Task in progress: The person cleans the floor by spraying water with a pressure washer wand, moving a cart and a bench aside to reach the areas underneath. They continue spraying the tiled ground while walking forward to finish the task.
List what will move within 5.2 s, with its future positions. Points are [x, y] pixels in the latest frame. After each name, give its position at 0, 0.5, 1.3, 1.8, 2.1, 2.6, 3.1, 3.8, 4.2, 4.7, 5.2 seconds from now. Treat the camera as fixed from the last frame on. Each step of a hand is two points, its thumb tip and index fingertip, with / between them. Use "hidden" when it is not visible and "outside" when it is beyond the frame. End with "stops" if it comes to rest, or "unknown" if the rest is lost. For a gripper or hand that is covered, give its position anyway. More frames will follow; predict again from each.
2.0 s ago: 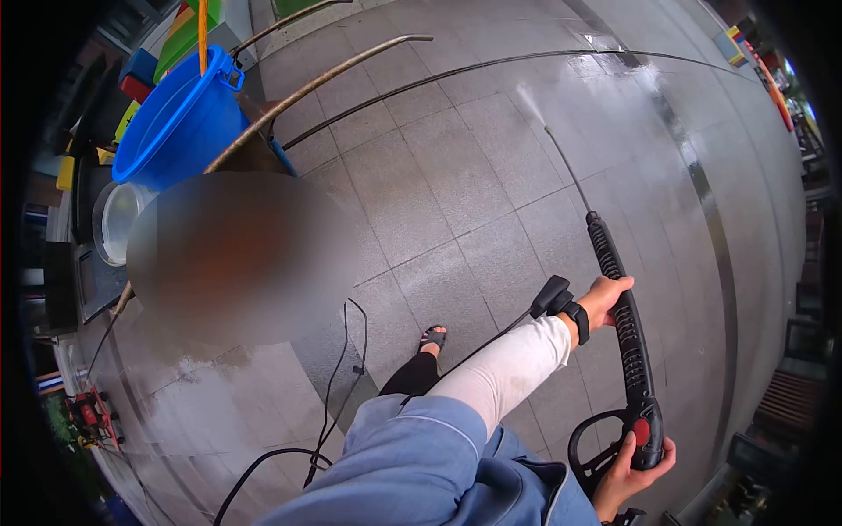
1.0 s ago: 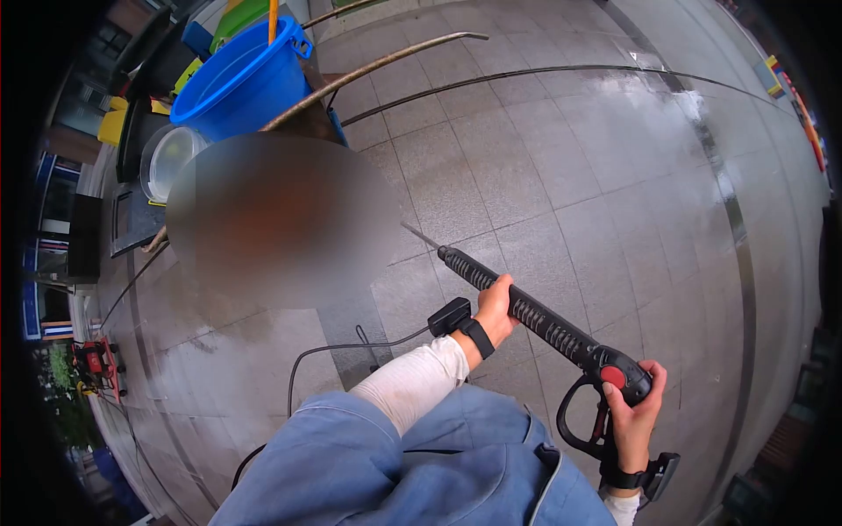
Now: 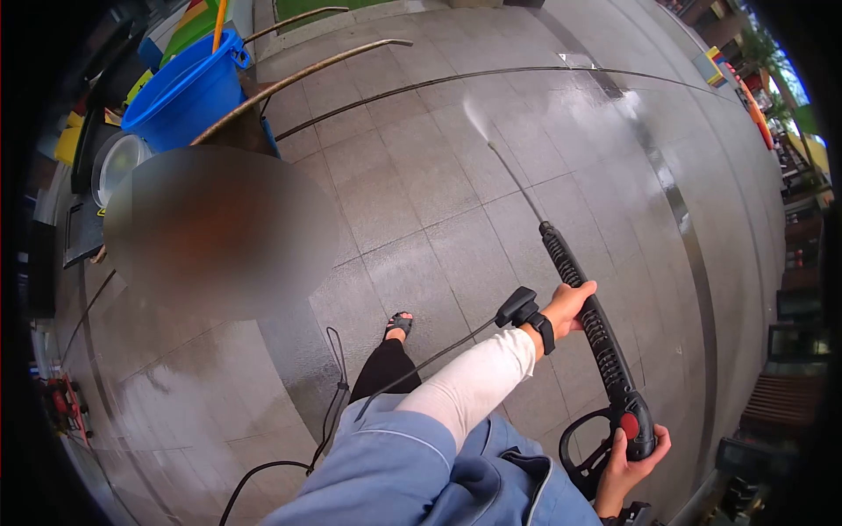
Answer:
black pressure washer wand: [591, 316] [495, 449] outside outside outside outside outside outside outside outside outside
left hand: [594, 283]/[593, 294] [493, 426]/[495, 429] outside outside outside outside outside outside outside outside outside
right hand: [622, 434]/[653, 427] [596, 492]/[614, 474] outside outside outside outside unknown

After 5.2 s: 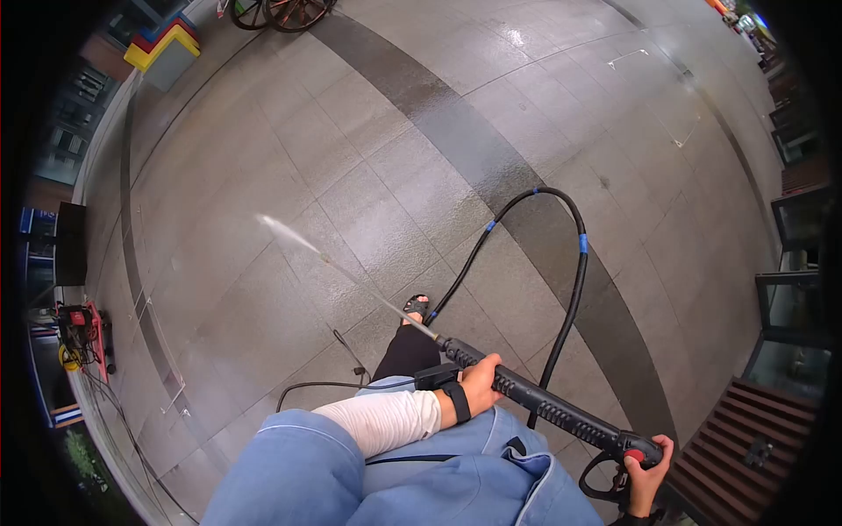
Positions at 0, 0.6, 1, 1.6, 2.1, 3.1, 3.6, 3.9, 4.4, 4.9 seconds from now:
black pressure washer wand: [524, 392] [424, 466] [348, 487] outside outside outside outside outside outside outside
left hand: [508, 353]/[504, 358] [426, 434]/[432, 435] [341, 457]/[345, 460] outside outside outside outside unknown
right hand: [633, 459]/[657, 439] outside outside outside outside outside outside unknown

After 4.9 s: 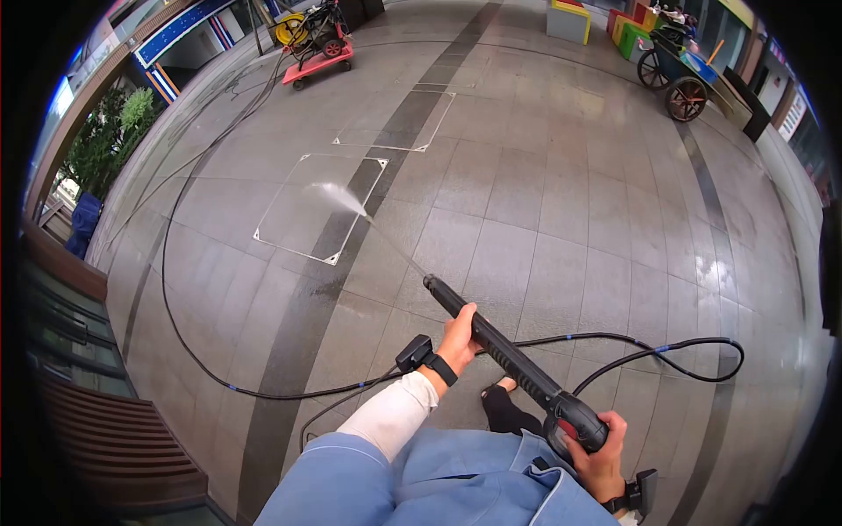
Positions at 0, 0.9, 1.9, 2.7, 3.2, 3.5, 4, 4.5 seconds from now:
black pressure washer wand: [504, 352] [676, 280] [649, 167] [661, 156] [622, 130] [667, 145] [589, 102] [652, 114]
left hand: [475, 306]/[477, 315] [682, 270]/[675, 284] [651, 166]/[649, 176] [660, 165]/[658, 176] [603, 136]/[602, 143] [670, 156]/[667, 163] [573, 111]/[572, 117] [653, 124]/[653, 132]
right hand: [572, 441]/[607, 416] [670, 341]/[701, 356] [657, 179]/[680, 185] [674, 151]/[695, 161] [663, 135]/[676, 137] [667, 128]/[684, 138] [622, 98]/[633, 101] [658, 103]/[672, 104]

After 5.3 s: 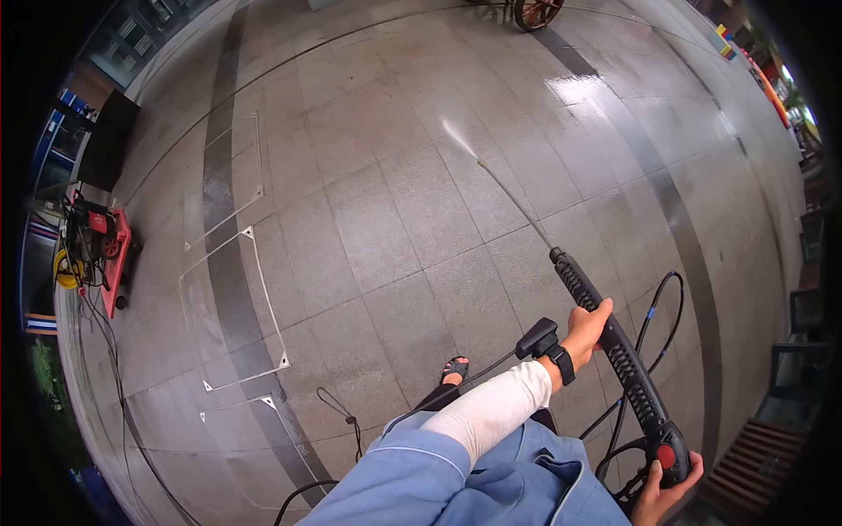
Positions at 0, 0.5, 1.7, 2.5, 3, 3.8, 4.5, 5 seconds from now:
black pressure washer wand: [613, 339] [550, 324] [670, 228] [610, 178] [716, 180] [658, 160] [537, 109] [690, 133]
left hand: [605, 303]/[603, 318] [501, 294]/[503, 302] [631, 208]/[630, 218] [569, 172]/[572, 183] [709, 172]/[708, 179] [642, 147]/[643, 158] [504, 107]/[513, 115] [669, 120]/[673, 131]
right hand: [657, 463]/[682, 453] [646, 367]/[665, 340] [730, 273]/[740, 264] [693, 202]/[701, 190] [753, 229]/[764, 230] [719, 207]/[731, 201] [629, 118]/[636, 101] [746, 175]/[760, 169]

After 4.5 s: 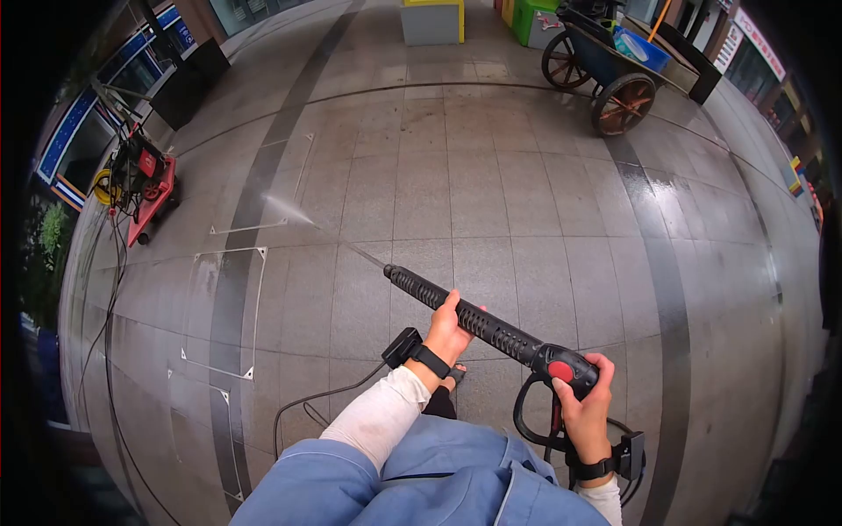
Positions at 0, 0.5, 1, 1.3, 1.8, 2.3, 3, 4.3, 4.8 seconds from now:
black pressure washer wand: [474, 321] [659, 403] [501, 364] [664, 416] [531, 316] [540, 259] [537, 216] [567, 156] [579, 154]
left hand: [460, 290]/[470, 299] [660, 357]/[660, 369] [482, 322]/[494, 329] [667, 372]/[665, 387] [512, 280]/[521, 289] [525, 231]/[534, 244] [527, 201]/[535, 214] [564, 156]/[571, 169] [575, 157]/[579, 168]
right hand: [564, 385]/[594, 361] [661, 509]/[694, 503] [601, 436]/[636, 412] [652, 512]/[681, 508] [605, 394]/[638, 372] [598, 338]/[632, 316] [587, 256]/[616, 241] [632, 165]/[656, 163] [628, 160]/[649, 160]

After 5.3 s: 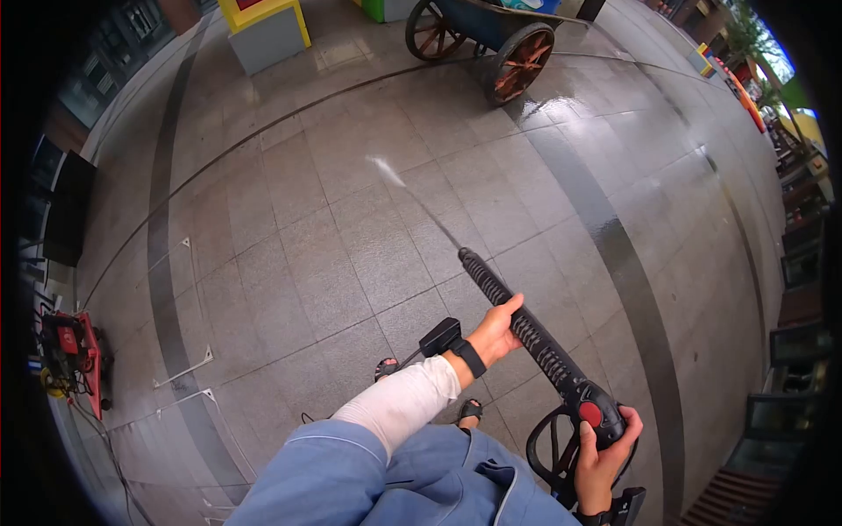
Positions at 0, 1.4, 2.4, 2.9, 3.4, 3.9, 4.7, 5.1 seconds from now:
black pressure washer wand: [525, 326] [369, 251] [205, 412] [172, 375] [208, 426] [198, 436] [228, 446] [169, 412]
left hand: [518, 295]/[526, 308] [381, 219]/[394, 228] [213, 378]/[225, 383] [181, 345]/[190, 352] [227, 385]/[237, 389] [204, 399]/[213, 403] [237, 412]/[247, 418] [172, 388]/[179, 390]
right hand: [588, 425]/[621, 408] [391, 334]/[428, 306] [229, 483]/[235, 473] [177, 435]/[174, 421] outside outside/[220, 525] outside [191, 462]/[187, 446]

